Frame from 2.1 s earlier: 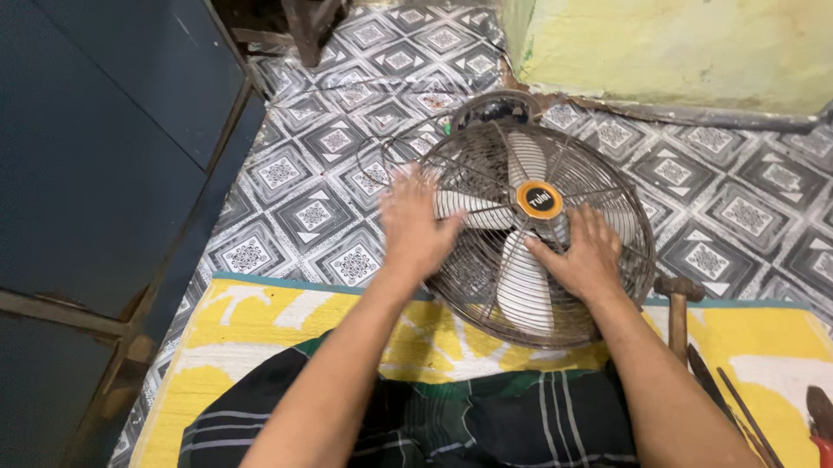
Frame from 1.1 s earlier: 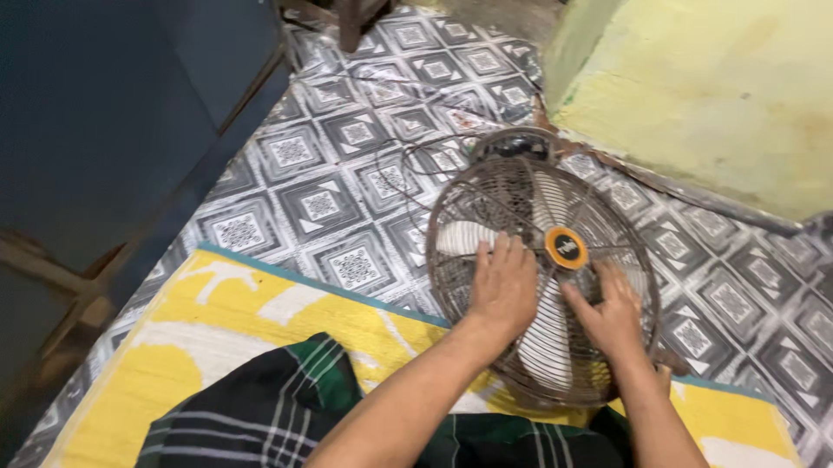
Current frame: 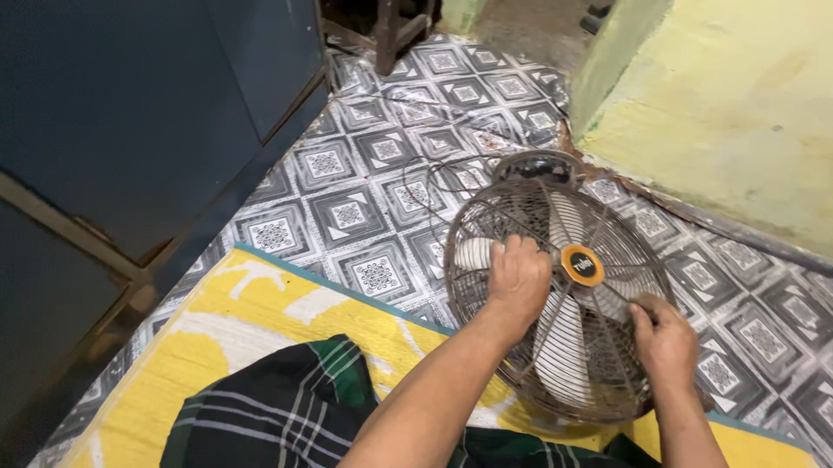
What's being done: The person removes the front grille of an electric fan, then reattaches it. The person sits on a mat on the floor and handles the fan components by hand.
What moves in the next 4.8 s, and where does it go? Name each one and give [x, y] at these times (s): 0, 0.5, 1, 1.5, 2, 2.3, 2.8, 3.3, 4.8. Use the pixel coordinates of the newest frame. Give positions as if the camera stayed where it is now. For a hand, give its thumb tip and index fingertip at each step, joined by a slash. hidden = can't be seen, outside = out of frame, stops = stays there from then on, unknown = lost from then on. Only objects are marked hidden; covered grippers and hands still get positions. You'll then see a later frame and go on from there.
wire front fan grille with orange badge: [582, 265] [589, 270] [587, 271] [576, 271] [587, 264] [577, 266] [579, 267] [575, 271] [553, 261]
left hand: [537, 274]/[539, 268] [550, 273]/[550, 266] [536, 275]/[541, 271] [511, 279]/[512, 274] [510, 266]/[513, 261] [499, 267]/[504, 261] [435, 266]/[415, 252] [493, 272]/[468, 244] [397, 259]/[407, 250]
right hand: [635, 307]/[640, 300] [643, 310]/[651, 306] [644, 308]/[650, 311] [638, 308]/[645, 307] [642, 305]/[653, 312] [634, 307]/[646, 311] [608, 307]/[626, 284] [509, 288]/[515, 253] [501, 294]/[506, 263]

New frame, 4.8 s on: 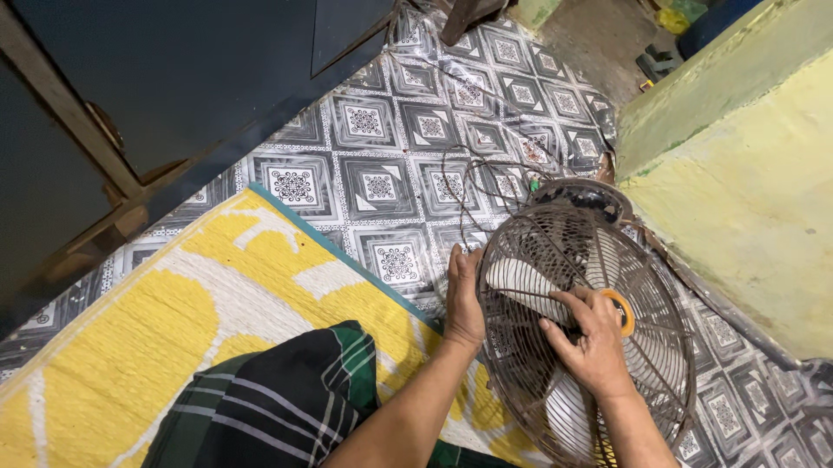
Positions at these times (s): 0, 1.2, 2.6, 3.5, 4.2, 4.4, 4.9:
left hand: [458, 256]/[453, 244] [448, 257]/[455, 246] [450, 259]/[465, 250] [603, 361]/[588, 304] [596, 357]/[585, 300] [597, 359]/[585, 301] [584, 354]/[581, 302]
right hand: [543, 325]/[556, 295] [554, 301]/[552, 295] [561, 302]/[557, 292] [604, 332]/[639, 311] [599, 328]/[640, 308] [599, 328]/[640, 309] [594, 329]/[642, 320]

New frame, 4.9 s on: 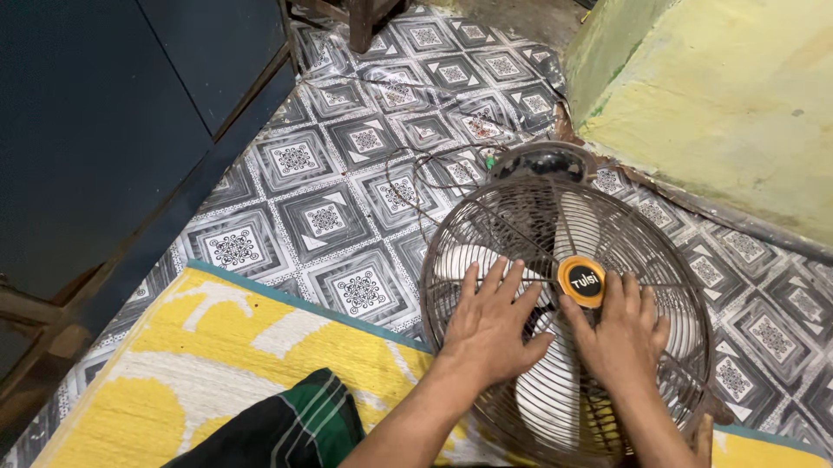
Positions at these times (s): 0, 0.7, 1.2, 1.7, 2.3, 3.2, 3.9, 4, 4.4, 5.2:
wire front fan grille with orange badge: [583, 282] [583, 281] [583, 287] [570, 293] [518, 293] [536, 326] [545, 323] [546, 324] stops
electric fan body with white blades: [561, 299] [561, 299] [562, 299] [560, 307] [521, 298] [531, 310] [531, 307] [532, 311] stops
left hand: [548, 339]/[533, 282] [541, 334]/[529, 273] [539, 328]/[526, 271] [516, 328]/[506, 277] [463, 326]/[460, 287] [564, 219]/[550, 184] [540, 292]/[523, 252] [542, 306]/[529, 266] [613, 209]/[612, 192] [608, 239]/[607, 205]
right hand: [564, 302]/[614, 273] [575, 302]/[610, 272] [583, 305]/[617, 276] [583, 325]/[620, 294] [582, 318]/[629, 279] [576, 354]/[629, 323] [585, 348]/[632, 314] [586, 348]/[634, 313] [585, 351]/[634, 315] [594, 352]/[636, 315]

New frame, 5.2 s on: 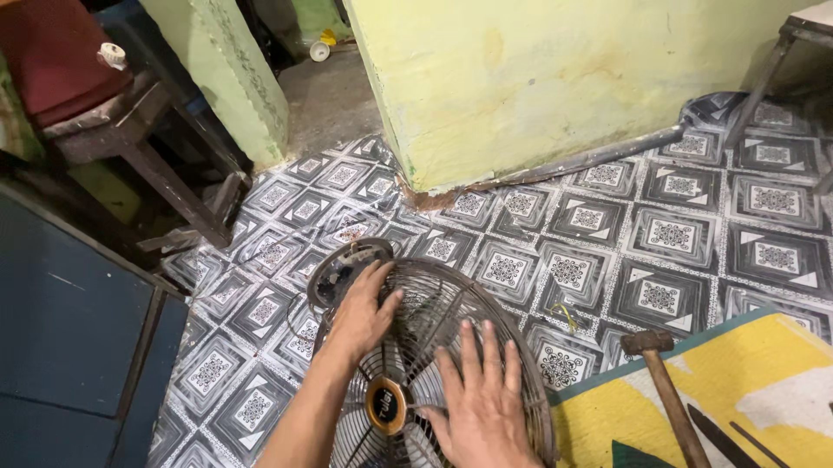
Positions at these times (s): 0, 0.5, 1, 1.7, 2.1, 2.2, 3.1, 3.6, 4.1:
wire front fan grille with orange badge: [385, 406] [379, 396] [375, 399] [369, 412] [361, 431] [361, 432] [249, 361] [365, 418] [375, 403]
left hand: [398, 293]/[386, 264] [399, 403]/[364, 369] [397, 412]/[369, 373] [382, 425]/[354, 388] [375, 455]/[355, 391] [369, 457]/[352, 392] [249, 335]/[234, 317] [343, 409]/[363, 407] [393, 427]/[357, 402]
right hand: [422, 409]/[441, 348] [434, 399]/[430, 387] [442, 401]/[438, 392] [397, 401]/[403, 369] [482, 321]/[483, 299] [497, 311]/[493, 291] [432, 346]/[449, 274] [387, 292]/[397, 260] [383, 378]/[379, 316]

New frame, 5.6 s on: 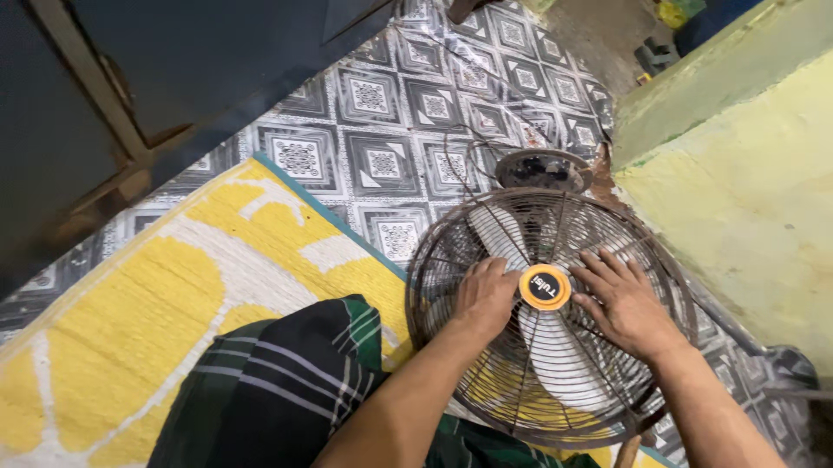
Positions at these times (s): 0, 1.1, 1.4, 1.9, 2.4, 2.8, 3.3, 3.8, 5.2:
wire front fan grille with orange badge: [544, 287] [535, 285] [537, 284] [535, 280] [542, 288] [569, 294] [616, 299] stops
electric fan body with white blades: [534, 296] [534, 296] [534, 296] [534, 296] [534, 296] [551, 301] [584, 307] [582, 306] [579, 303]
left hand: [503, 289]/[515, 272] [505, 304]/[495, 267] [497, 295]/[489, 261] [504, 296]/[488, 261] [514, 296]/[487, 257] [537, 310]/[518, 262] [575, 326]/[564, 282] [576, 328]/[565, 285] [543, 260]/[545, 264]
right hand: [577, 299]/[576, 268] [576, 301]/[580, 258] [577, 299]/[580, 259] [578, 298]/[579, 258] [586, 307]/[595, 264] [610, 314]/[623, 272] [647, 318]/[658, 283] [640, 313]/[655, 281] [651, 327]/[663, 310]

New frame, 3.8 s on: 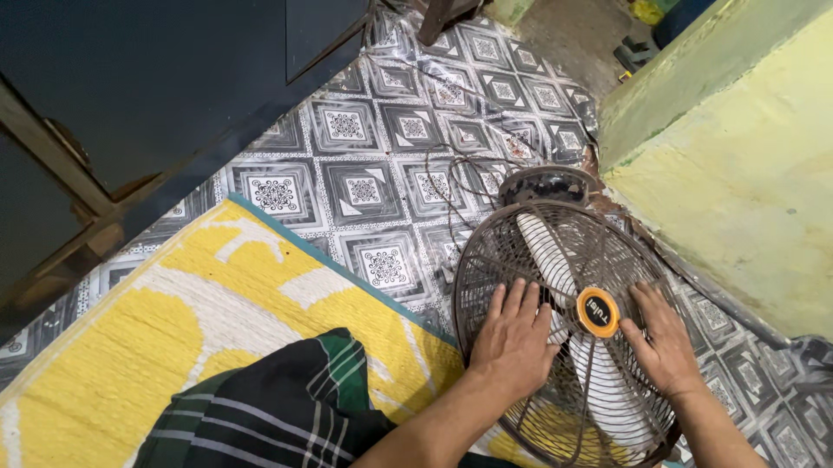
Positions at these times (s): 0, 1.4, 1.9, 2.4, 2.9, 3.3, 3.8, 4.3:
left hand: [557, 347]/[543, 301] [518, 277]/[521, 282] [537, 281]/[504, 225] [538, 282]/[490, 232] [541, 307]/[486, 264] [557, 331]/[515, 281] [558, 333]/[515, 277] [532, 305]/[487, 255]
right hand: [623, 322]/[636, 287] [636, 336]/[647, 316] [631, 323]/[690, 316] [637, 315]/[695, 317] [638, 306]/[688, 298] [616, 299]/[643, 278] [632, 300]/[657, 284] [663, 335]/[693, 347]

